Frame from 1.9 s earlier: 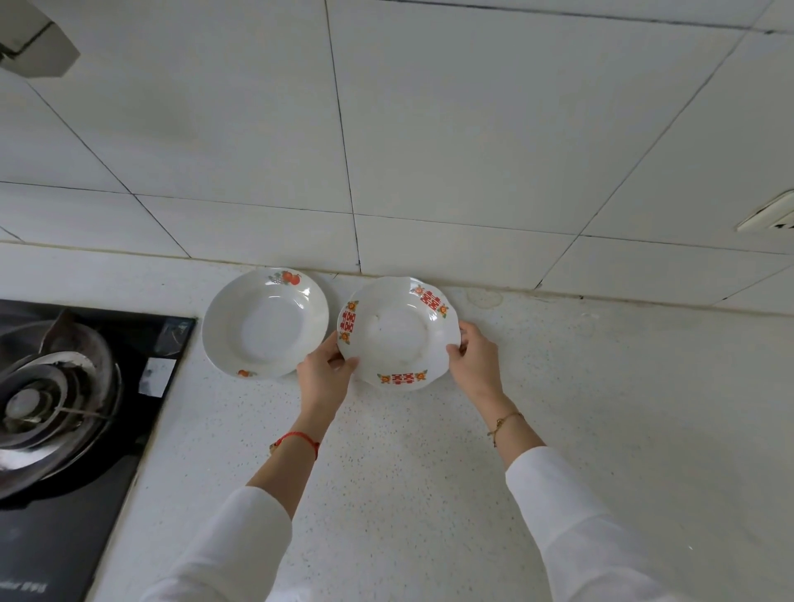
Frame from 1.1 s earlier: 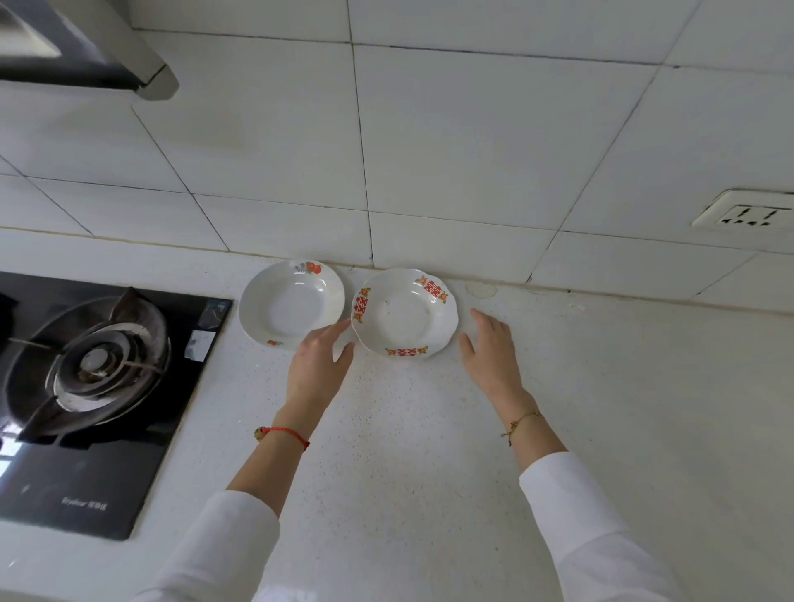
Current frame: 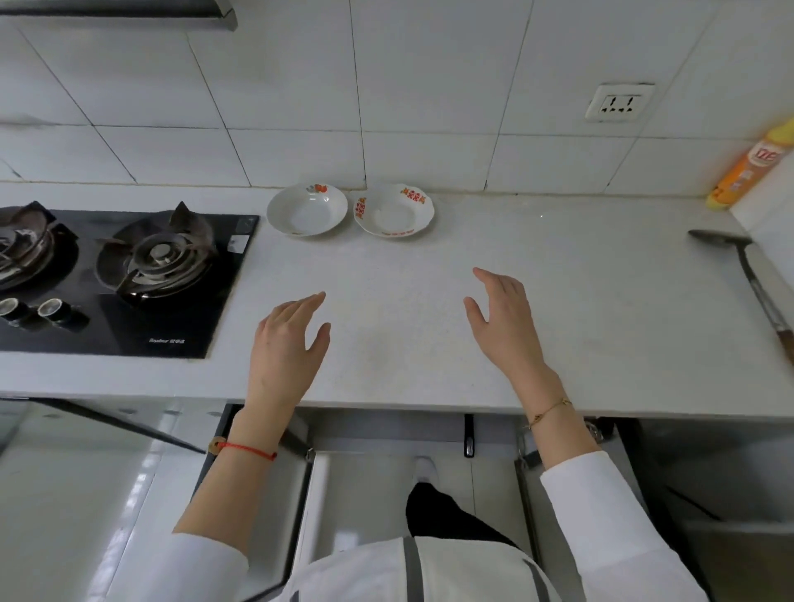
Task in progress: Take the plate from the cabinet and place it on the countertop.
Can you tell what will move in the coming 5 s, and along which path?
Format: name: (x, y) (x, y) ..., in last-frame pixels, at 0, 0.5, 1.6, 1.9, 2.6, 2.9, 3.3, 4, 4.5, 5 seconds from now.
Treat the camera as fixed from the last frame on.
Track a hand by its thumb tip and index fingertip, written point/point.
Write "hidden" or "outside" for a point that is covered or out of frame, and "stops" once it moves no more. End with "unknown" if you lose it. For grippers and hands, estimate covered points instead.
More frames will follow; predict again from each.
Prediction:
white plate with blue flowers: hidden hidden (502, 392) (502, 392) (502, 392) (502, 392) (500, 386) (499, 405) (481, 437) (467, 433)
left hand: (324, 328)/(320, 296) (291, 477)/(293, 433) (471, 489)/(468, 461) (462, 447)/(460, 428) (459, 396)/(457, 384) (469, 380)/(459, 368) (474, 378)/(472, 371) (469, 397)/(470, 385) (449, 428)/(448, 413) (438, 433)/(434, 412)
right hand: (471, 297)/(480, 270) (501, 470)/(511, 429) (592, 482)/(593, 453) (551, 442)/(554, 425) (523, 400)/(532, 388) (523, 385)/(527, 379) (522, 384)/(521, 382) (522, 403)/(515, 399) (504, 427)/(500, 416) (491, 431)/(488, 415)

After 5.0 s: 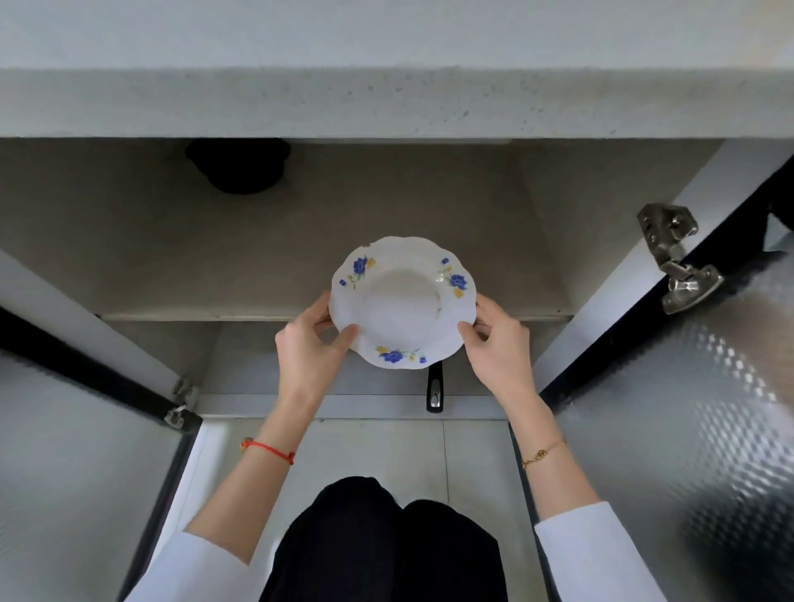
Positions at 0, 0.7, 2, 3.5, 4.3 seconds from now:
white plate with blue flowers: (402, 302) (383, 364) hidden outside outside
left hand: (355, 329)/(346, 288) (224, 539)/(173, 379) unknown
right hand: (464, 326)/(458, 294) (613, 464)/(562, 344) unknown

